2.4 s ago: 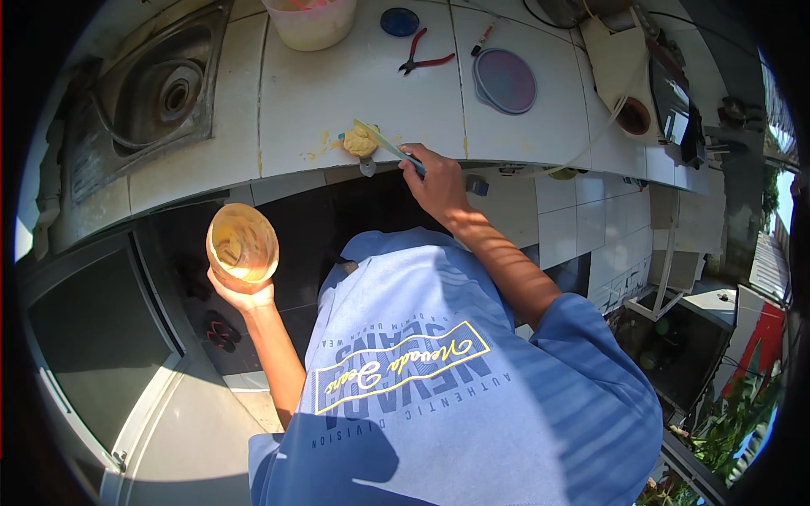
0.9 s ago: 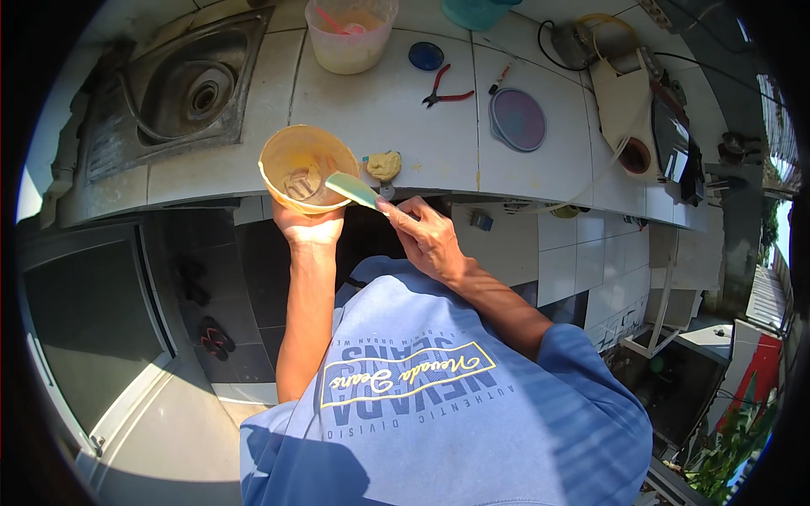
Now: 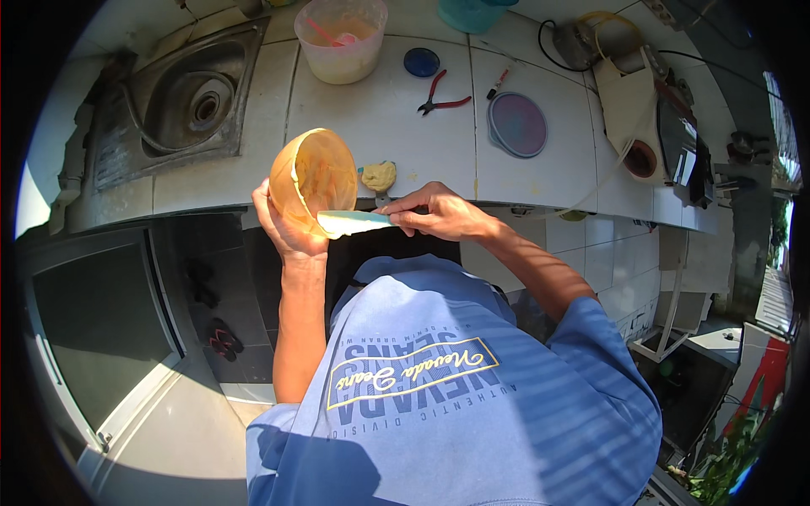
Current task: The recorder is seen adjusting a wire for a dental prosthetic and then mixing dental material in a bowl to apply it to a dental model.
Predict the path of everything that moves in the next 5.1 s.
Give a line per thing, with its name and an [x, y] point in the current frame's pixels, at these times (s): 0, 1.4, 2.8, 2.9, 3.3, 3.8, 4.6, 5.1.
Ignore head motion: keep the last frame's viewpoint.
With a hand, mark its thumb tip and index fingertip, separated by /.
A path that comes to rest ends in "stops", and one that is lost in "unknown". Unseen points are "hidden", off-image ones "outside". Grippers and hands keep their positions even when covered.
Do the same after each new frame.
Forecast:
orange-yellow rubber mixing bowl: [313, 181] [259, 188] [245, 260] [245, 261] [245, 261] [243, 264] [308, 300] [343, 323]
blue plastic mixing spatula: [372, 221] [407, 168] [399, 180] [399, 180] [400, 180] [414, 187] [402, 159] [398, 170]
left hand: [264, 183]/[282, 168] [210, 206]/[229, 173] [208, 276]/[218, 251] [209, 277]/[218, 250] [209, 277]/[219, 251] [209, 279]/[218, 252] [281, 322]/[283, 297] [321, 347]/[320, 322]
right hand: [395, 218]/[377, 215] [421, 185]/[414, 172] [414, 188]/[412, 176] [412, 188]/[410, 176] [414, 189]/[412, 176] [431, 199]/[430, 184] [424, 164]/[413, 152] [417, 165]/[406, 162]

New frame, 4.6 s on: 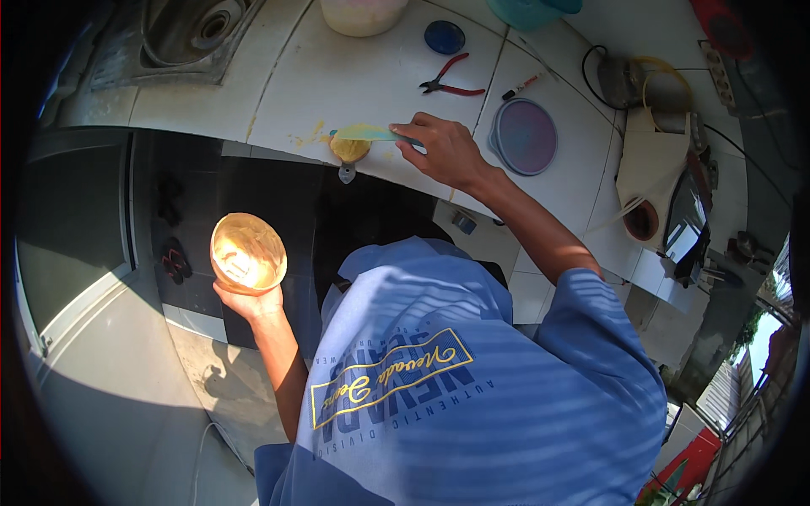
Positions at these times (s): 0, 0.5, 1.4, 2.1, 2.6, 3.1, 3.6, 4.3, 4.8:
orange-yellow rubber mixing bowl: [248, 254] [276, 286] [279, 292] [279, 288] [272, 284] [235, 277] [210, 252] [193, 244] [188, 244]
blue plastic mixing spatula: [383, 134] [375, 145] [382, 140] [395, 126] [401, 133] [413, 132] [367, 175] [370, 184] [365, 186]
left hand: [215, 270]/[225, 244] [248, 306]/[254, 280] [253, 317]/[256, 287] [253, 310]/[257, 282] [243, 302]/[250, 275] [208, 293]/[216, 268] [179, 260]/[191, 238] [164, 249]/[176, 228] [160, 247]/[172, 227]
right hand: [405, 145]/[398, 129] [397, 144]/[387, 138] [406, 137]/[390, 130] [414, 131]/[404, 121] [420, 139]/[411, 129] [427, 143]/[422, 133] [375, 193]/[379, 174] [376, 198]/[383, 185] [368, 202]/[372, 191]

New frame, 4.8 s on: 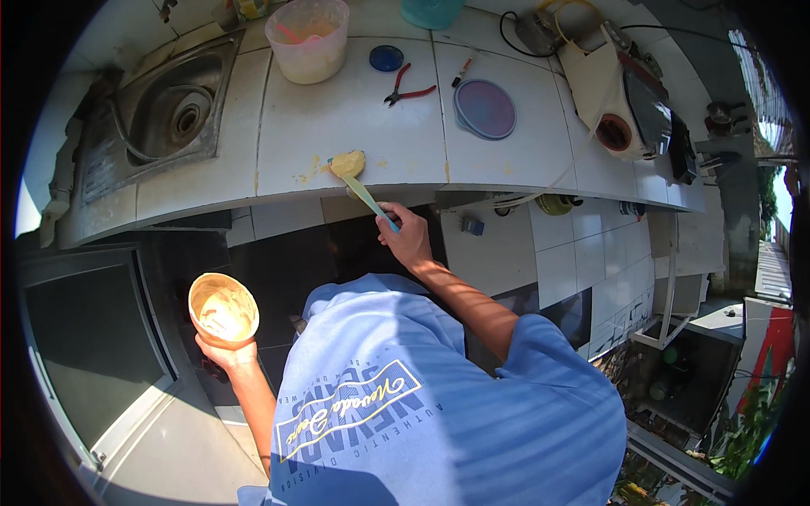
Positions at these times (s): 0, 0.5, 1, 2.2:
orange-yellow rubber mixing bowl: [224, 311] [227, 317] [232, 320] [242, 329]
blue plastic mixing spatula: [371, 202] [389, 179] [381, 152] [390, 157]
left hand: [196, 320]/[203, 299] [202, 327]/[209, 306] [205, 330]/[212, 310] [215, 343]/[221, 321]
right hand: [379, 214]/[378, 205] [399, 185]/[400, 175] [394, 156]/[393, 152] [408, 167]/[397, 154]

